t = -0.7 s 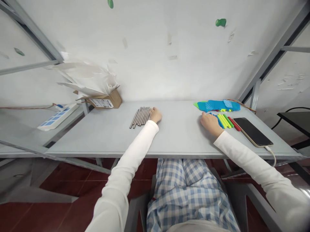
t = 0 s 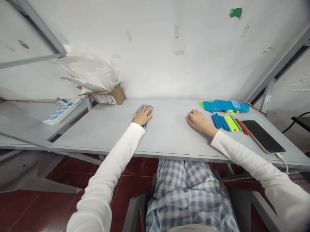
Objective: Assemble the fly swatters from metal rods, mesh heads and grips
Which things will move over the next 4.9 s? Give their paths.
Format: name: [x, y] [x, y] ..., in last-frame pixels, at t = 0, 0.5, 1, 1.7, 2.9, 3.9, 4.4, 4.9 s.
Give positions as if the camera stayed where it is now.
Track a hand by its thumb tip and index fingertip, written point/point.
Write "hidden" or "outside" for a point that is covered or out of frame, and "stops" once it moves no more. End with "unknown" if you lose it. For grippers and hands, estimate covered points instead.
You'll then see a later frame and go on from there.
bunch of metal rods: [142, 114] [129, 115] stops
metal rod: hidden hidden [135, 117] [135, 117] [132, 117] [160, 109] [176, 111] [178, 110]
blue grip: [215, 122] [215, 122] [215, 122] [215, 122] [215, 122] [215, 122] [209, 122] [204, 122]
left hand: [152, 114]/[151, 108] [137, 113]/[136, 108] [165, 109]/[165, 102] [174, 112]/[175, 107] [141, 108]/[140, 106] [159, 102]/[159, 105] [169, 107]/[171, 108] [172, 108]/[172, 107]
right hand: [189, 118]/[189, 118] [188, 116]/[187, 116] [191, 115]/[189, 115] [191, 116]/[188, 111] [191, 115]/[188, 112] [191, 115]/[188, 113] [207, 113]/[205, 113] [207, 115]/[204, 115]

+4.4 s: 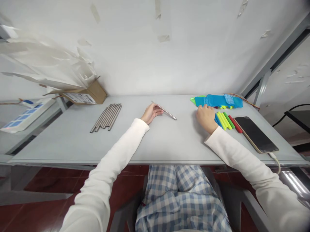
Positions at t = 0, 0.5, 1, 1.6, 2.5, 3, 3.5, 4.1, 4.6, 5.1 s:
blue grip: [201, 120] [195, 121] [190, 121] [186, 114] [187, 111] [188, 110] [186, 110] [180, 116] [169, 116] [159, 123]
left hand: [157, 105]/[159, 106] [160, 106]/[161, 105] [160, 105]/[161, 105] [158, 104]/[159, 104] [157, 104]/[158, 102] [158, 105]/[159, 103] [160, 106]/[162, 104] [169, 112]/[170, 110] [165, 103]/[165, 108] [166, 104]/[163, 109]
right hand: [199, 110]/[197, 110] [199, 113]/[196, 113] [188, 119]/[191, 117] [187, 113]/[186, 113] [187, 112]/[186, 111] [188, 112]/[185, 111] [187, 112]/[184, 111] [178, 117]/[177, 116] [193, 106]/[191, 103] [199, 109]/[205, 106]

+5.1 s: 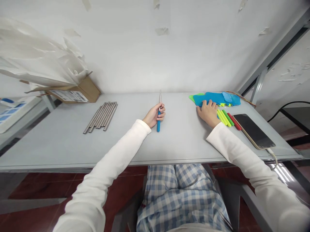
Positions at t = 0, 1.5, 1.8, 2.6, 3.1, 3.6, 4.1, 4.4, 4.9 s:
metal rod: [160, 105] [170, 106] stops
blue grip: [159, 122] [144, 120] hidden hidden [145, 120] stops
blue mesh swatter head: [200, 99] [195, 100] [191, 95] [195, 95] [194, 96] [194, 95] [195, 96] [196, 97] [196, 92]
left hand: [165, 102]/[162, 107] [168, 111]/[168, 112] [169, 114]/[169, 115] [169, 113]/[168, 115] [169, 113]/[168, 114] [169, 113]/[169, 113] [170, 113]/[169, 112] stops
right hand: [198, 106]/[203, 104] [197, 101]/[199, 98] [194, 100]/[200, 101] [190, 103]/[193, 97] [189, 104]/[192, 98] [189, 105]/[191, 98] [187, 106]/[188, 99] [187, 106]/[188, 100] [190, 101]/[188, 100]

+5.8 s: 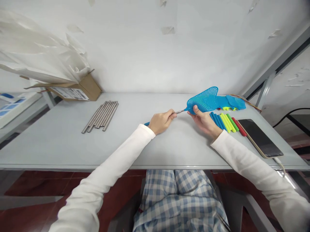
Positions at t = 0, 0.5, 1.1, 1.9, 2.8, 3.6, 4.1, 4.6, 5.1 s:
metal rod: [177, 113] [163, 108] [122, 116] [131, 115] stops
blue grip: [147, 124] hidden hidden [132, 125] stops
blue mesh swatter head: [203, 101] [184, 90] [139, 98] [132, 96] stops
metal rod: hidden hidden [111, 116] [112, 113] [95, 88] [123, 113] [123, 112] [128, 102] [165, 106]
blue grip: hidden hidden [212, 120] [213, 121] [192, 117] [188, 117] [188, 117] [188, 117] [189, 113]
left hand: [175, 115]/[174, 116] [164, 112]/[168, 106] [128, 115]/[130, 111] [109, 120]/[108, 118] [103, 103]/[100, 101] [137, 111]/[134, 114] [134, 111]/[134, 113] [139, 99]/[139, 104] [167, 101]/[169, 105]
right hand: [194, 106]/[192, 102] [190, 109]/[189, 105] [188, 112]/[183, 108] [212, 115]/[212, 115] [194, 119]/[190, 115] [190, 118]/[186, 114] [190, 118]/[185, 114] [189, 118]/[185, 114] [188, 114]/[182, 109]

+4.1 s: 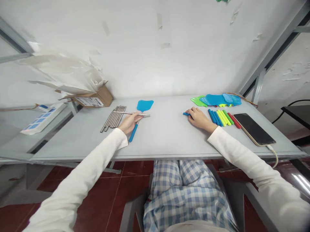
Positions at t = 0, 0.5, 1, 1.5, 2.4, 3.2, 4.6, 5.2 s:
metal rod: [132, 113] [136, 105] [166, 107] [166, 106] [168, 107] [178, 108] [175, 106] [175, 105]
blue grip: [187, 115] [187, 115] [187, 111] [188, 111] [181, 117] hidden [152, 117] [164, 112]
blue mesh swatter head: [211, 100] [211, 100] [211, 100] [211, 100] [211, 100] [199, 96] [195, 93] [194, 92]
left hand: [141, 112]/[141, 114] [144, 102]/[144, 106] [168, 102]/[170, 106] [170, 103]/[170, 106] [176, 105]/[180, 112] [173, 112]/[174, 109] [171, 109]/[171, 107] [170, 109]/[171, 108]
right hand: [190, 116]/[186, 113] [189, 116]/[185, 113] [187, 112]/[182, 109] [189, 112]/[183, 109] [187, 105]/[186, 107] [206, 94]/[206, 94] [196, 98]/[199, 98] [195, 98]/[198, 98]

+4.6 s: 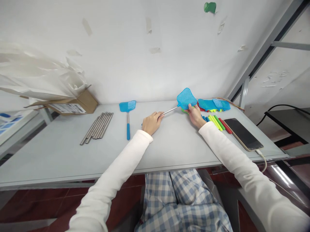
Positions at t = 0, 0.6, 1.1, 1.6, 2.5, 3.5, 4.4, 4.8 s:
metal rod: [168, 112] [167, 111] [167, 112] [167, 111] hidden [128, 124] stops
blue grip: [142, 124] [155, 118] [156, 119] [157, 119] hidden [124, 130] [123, 138] [123, 138]
blue mesh swatter head: [186, 99] [186, 98] [185, 97] [185, 98] hidden [137, 109] [134, 109] [134, 109]
metal rod: hidden hidden hidden hidden [107, 126] [107, 126] [108, 123] [147, 115]
blue grip: hidden hidden hidden [202, 119] [202, 119] [202, 119] [196, 121] [193, 122]
right hand: [188, 103]/[190, 104] [187, 103]/[190, 103] [185, 103]/[187, 99] [184, 104]/[186, 102] [179, 112]/[177, 111] [179, 113]/[178, 112] [200, 114]/[199, 112] [190, 121]/[192, 115]

